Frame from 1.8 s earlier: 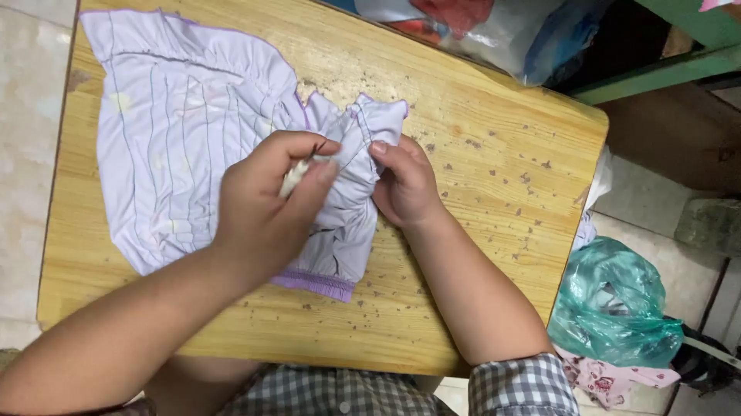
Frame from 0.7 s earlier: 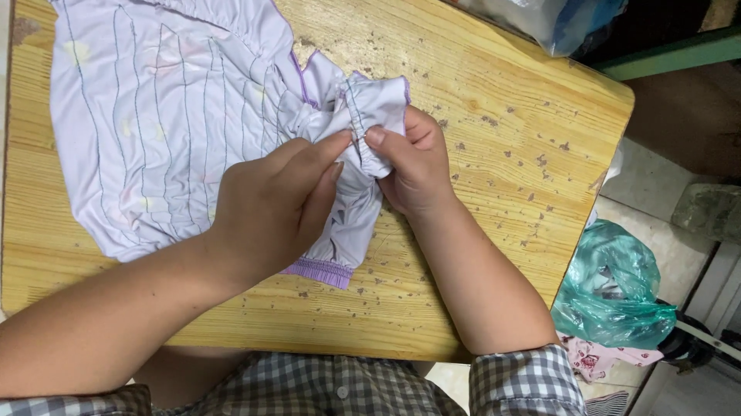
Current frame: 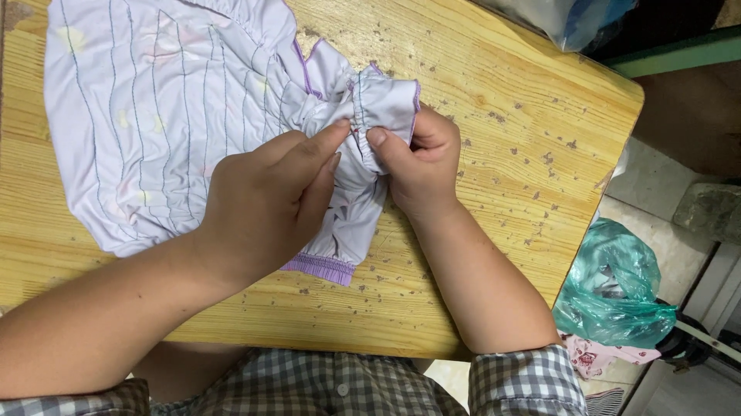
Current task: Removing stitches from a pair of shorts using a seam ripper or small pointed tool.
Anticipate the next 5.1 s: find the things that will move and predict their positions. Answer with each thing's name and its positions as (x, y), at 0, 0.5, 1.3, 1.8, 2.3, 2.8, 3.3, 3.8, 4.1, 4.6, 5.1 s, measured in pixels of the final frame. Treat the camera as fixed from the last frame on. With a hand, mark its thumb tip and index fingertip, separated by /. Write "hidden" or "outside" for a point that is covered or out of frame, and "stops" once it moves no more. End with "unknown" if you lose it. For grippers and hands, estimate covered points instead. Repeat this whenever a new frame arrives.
left hand: (321, 161)/(343, 128) (331, 152)/(348, 124) (329, 165)/(347, 132) (337, 160)/(349, 129) (334, 157)/(351, 126) (327, 149)/(353, 119) (317, 153)/(352, 123) (333, 147)/(355, 119) (337, 145)/(357, 117) (326, 150)/(356, 122) (341, 150)/(363, 125)
right hand: (373, 131)/(378, 138) (373, 137)/(375, 133) (381, 124)/(378, 124) (380, 126)/(377, 133) (386, 121)/(384, 101) (367, 132)/(377, 108) (365, 128)/(373, 112) (368, 129)/(378, 111) (385, 125)/(385, 121) (380, 129)/(377, 113) (386, 132)/(382, 118)

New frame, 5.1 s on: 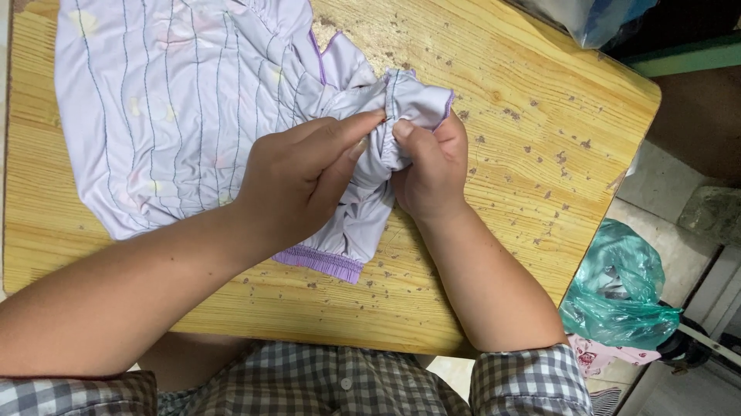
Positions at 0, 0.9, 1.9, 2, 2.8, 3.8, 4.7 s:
white-handled seam ripper: hidden (326, 141) (332, 166) (342, 191) (357, 260) hidden hidden
left hand: (354, 145)/(378, 119) (343, 144)/(343, 152) (355, 178)/(352, 179) (353, 203)/(358, 203) (392, 282)/(387, 256) (342, 169)/(363, 133) (344, 153)/(359, 115)
right hand: (399, 127)/(395, 113) (396, 112)/(407, 155) (392, 108)/(385, 128) (399, 103)/(390, 119) (409, 97)/(402, 106) (395, 127)/(397, 142) (393, 122)/(387, 126)

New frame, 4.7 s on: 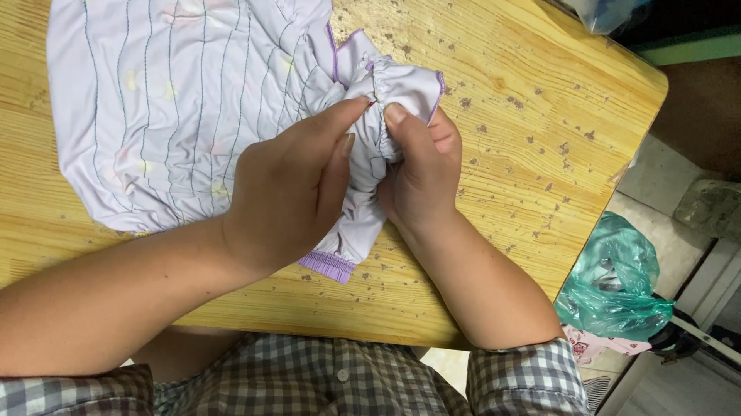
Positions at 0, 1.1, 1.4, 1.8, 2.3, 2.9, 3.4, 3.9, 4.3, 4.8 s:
left hand: (342, 142)/(358, 102) (335, 128)/(359, 92) (337, 144)/(360, 108) (336, 151)/(367, 117) (331, 152)/(365, 119) (338, 142)/(363, 107) (335, 150)/(364, 116) (343, 146)/(364, 107) (340, 149)/(367, 114) (338, 160)/(374, 130)
right hand: (393, 110)/(387, 114) (366, 127)/(371, 140) (393, 111)/(389, 94) (401, 103)/(396, 90) (401, 106)/(401, 88) (396, 106)/(397, 81) (403, 102)/(403, 81) (402, 102)/(400, 78) (403, 103)/(400, 86) (410, 98)/(407, 84)

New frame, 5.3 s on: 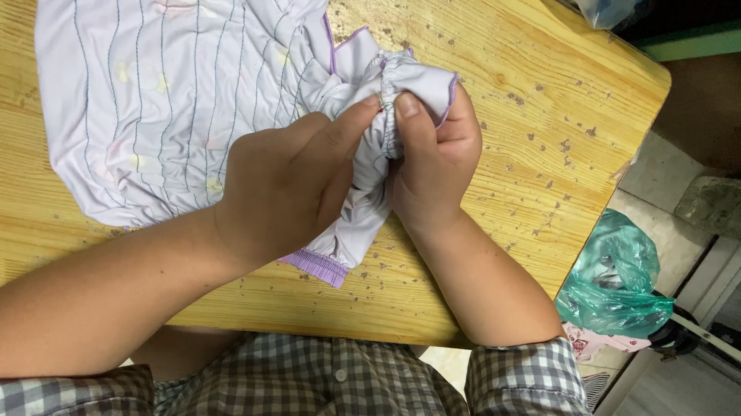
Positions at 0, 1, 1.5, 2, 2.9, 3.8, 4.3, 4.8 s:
left hand: (332, 149)/(368, 110) (334, 141)/(363, 101) (331, 147)/(366, 108) (333, 142)/(366, 103) (336, 139)/(365, 100) (342, 138)/(368, 110) (344, 138)/(365, 104) (333, 140)/(363, 111)
right hand: (406, 99)/(406, 79) (388, 111)/(403, 79) (394, 107)/(403, 81) (388, 110)/(400, 84) (393, 108)/(402, 87) stops

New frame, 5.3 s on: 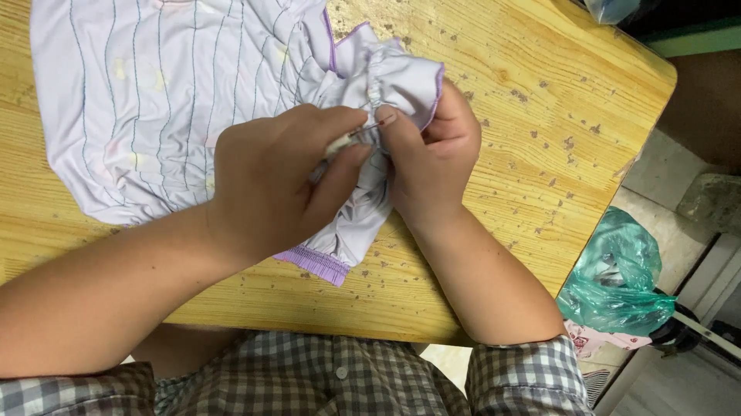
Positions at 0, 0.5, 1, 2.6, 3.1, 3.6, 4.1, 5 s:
lavender shorts with purple trim: (213, 89) (214, 87) (218, 82) (227, 95) (223, 93) (236, 93) (200, 98) (178, 76)
white-handled seam ripper: (340, 142) (320, 127) (339, 129) hidden hidden hidden outside (322, 142)
left hand: (357, 144)/(359, 124) (333, 120)/(338, 132) (354, 130)/(348, 143) unknown
right hand: (384, 108)/(391, 82) (385, 106)/(382, 130) (387, 97)/(375, 105) (406, 73)/(398, 76) (402, 81)/(398, 82) (366, 101)/(372, 87) (371, 106)/(355, 82) (371, 106)/(372, 96)

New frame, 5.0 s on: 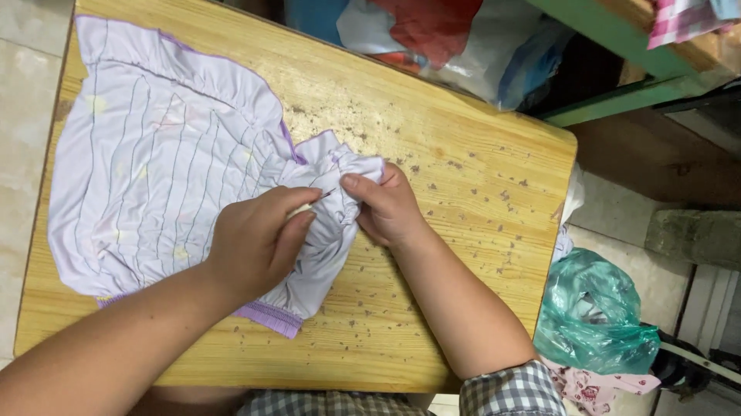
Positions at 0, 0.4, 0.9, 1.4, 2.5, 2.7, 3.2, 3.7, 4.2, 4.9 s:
lavender shorts with purple trim: (195, 176) (194, 186) (195, 188) (194, 188) (195, 188) (195, 188) (195, 178) (248, 177) (231, 167) (238, 160)
left hand: (303, 212)/(319, 192) (303, 212)/(317, 192) (302, 218)/(319, 196) (297, 226)/(321, 203) (300, 227)/(321, 200) (300, 223)/(321, 195) (289, 164)/(299, 144) (259, 96)/(253, 122) (185, 199)/(187, 200) (202, 144)/(198, 141)
right hand: (339, 182)/(339, 175) (342, 185)/(343, 187) (347, 184)/(348, 195) (347, 183)/(353, 204) (346, 181)/(352, 200) (347, 182)/(353, 201) (354, 189)/(335, 165) (335, 201)/(326, 186) (339, 228)/(327, 220) (343, 204)/(326, 179)

